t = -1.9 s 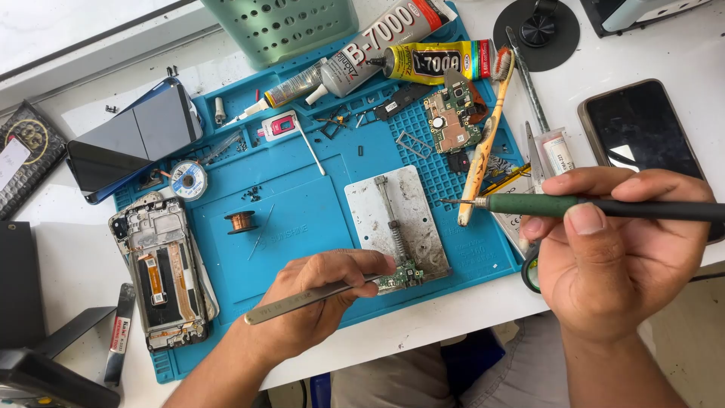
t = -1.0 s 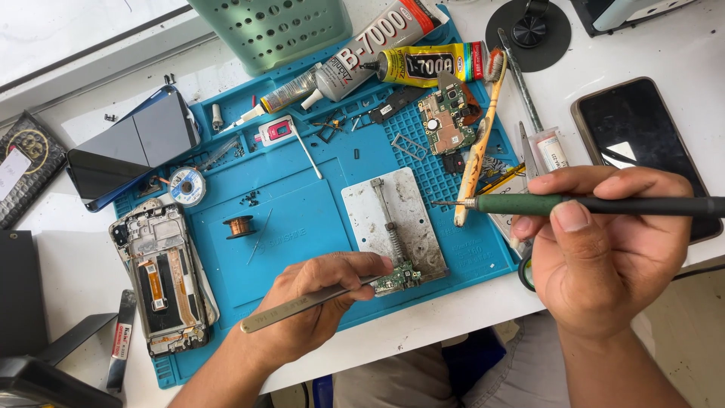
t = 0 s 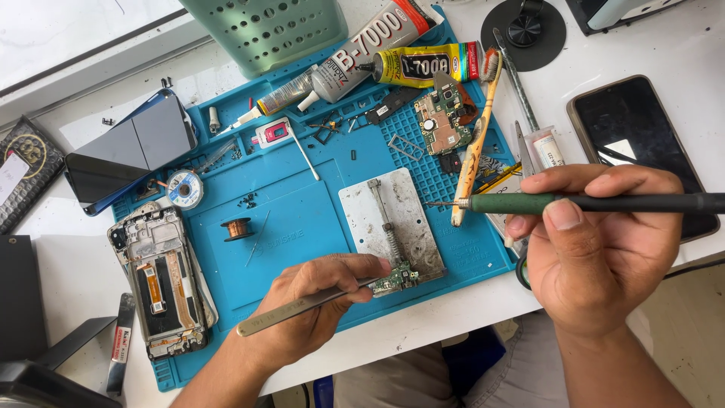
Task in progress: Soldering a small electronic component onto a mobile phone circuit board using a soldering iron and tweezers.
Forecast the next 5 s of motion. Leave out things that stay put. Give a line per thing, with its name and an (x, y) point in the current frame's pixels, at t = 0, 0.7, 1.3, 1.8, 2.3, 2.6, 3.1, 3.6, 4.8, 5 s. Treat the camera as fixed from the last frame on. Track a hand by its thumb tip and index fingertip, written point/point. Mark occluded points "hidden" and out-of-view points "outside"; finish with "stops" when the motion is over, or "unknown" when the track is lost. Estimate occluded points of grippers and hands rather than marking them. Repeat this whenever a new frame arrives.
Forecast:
green and black soldering iron: (575, 203) (575, 204) (572, 205) (539, 235) (519, 239) (512, 241) (505, 241) stops
right hand: (560, 205)/(599, 189) (561, 208)/(597, 193) (558, 208)/(596, 192) (490, 247)/(548, 223) (468, 253)/(521, 230) (462, 255)/(510, 231) stops

